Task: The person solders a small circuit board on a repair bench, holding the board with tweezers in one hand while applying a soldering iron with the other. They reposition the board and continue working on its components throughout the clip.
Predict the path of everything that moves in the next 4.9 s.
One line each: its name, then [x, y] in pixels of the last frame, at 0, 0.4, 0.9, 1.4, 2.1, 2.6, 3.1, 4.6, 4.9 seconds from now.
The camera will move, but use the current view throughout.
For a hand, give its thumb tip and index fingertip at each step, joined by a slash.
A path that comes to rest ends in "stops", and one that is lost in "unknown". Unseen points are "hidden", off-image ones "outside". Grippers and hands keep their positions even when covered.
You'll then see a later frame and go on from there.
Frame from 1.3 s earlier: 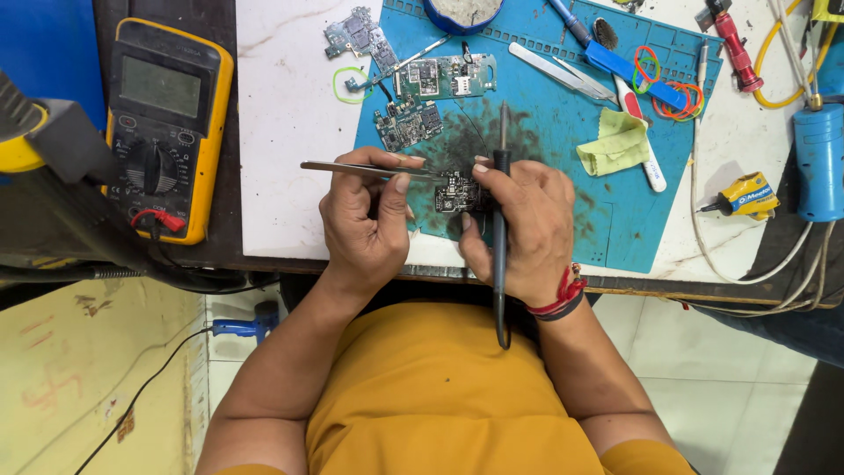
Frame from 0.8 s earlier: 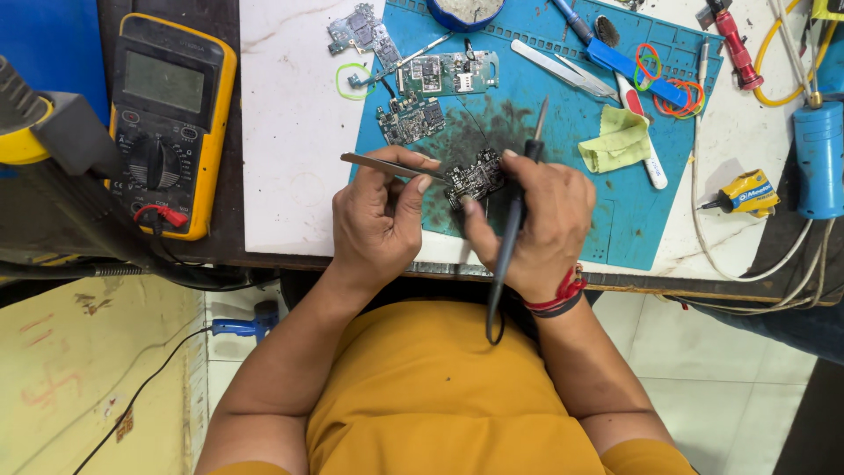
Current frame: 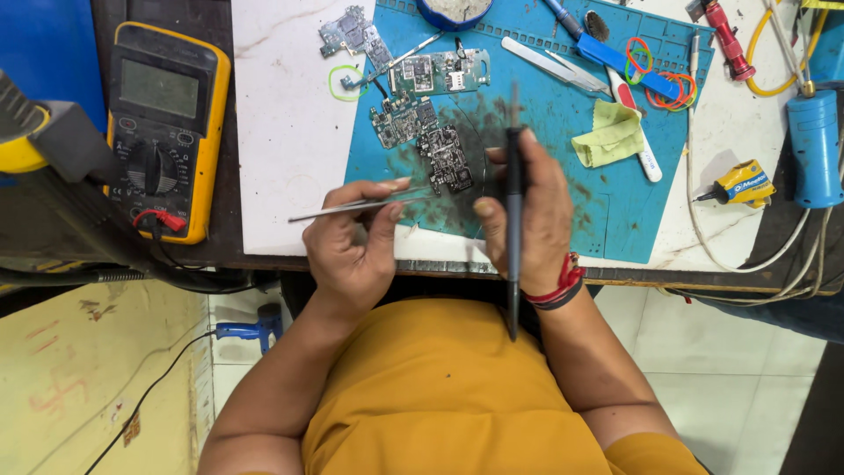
grey-handled soldering iron: [513, 205] [532, 261] [532, 267] stops
long dark metal tweezers: [359, 206] [388, 163] [394, 162] [394, 163] [394, 163] [393, 164] [395, 168] stops
left hand: [402, 203]/[393, 187] [428, 170]/[419, 156] [428, 169]/[418, 157] [429, 170]/[420, 158] [430, 170]/[419, 158] [429, 171]/[420, 160] [429, 175]/[420, 165] stops
right hand: [476, 195]/[516, 141] [503, 224]/[512, 210] [497, 228]/[509, 230] [494, 227]/[509, 233] [497, 227]/[510, 234] [499, 228]/[512, 235] [495, 237]/[507, 231] stops

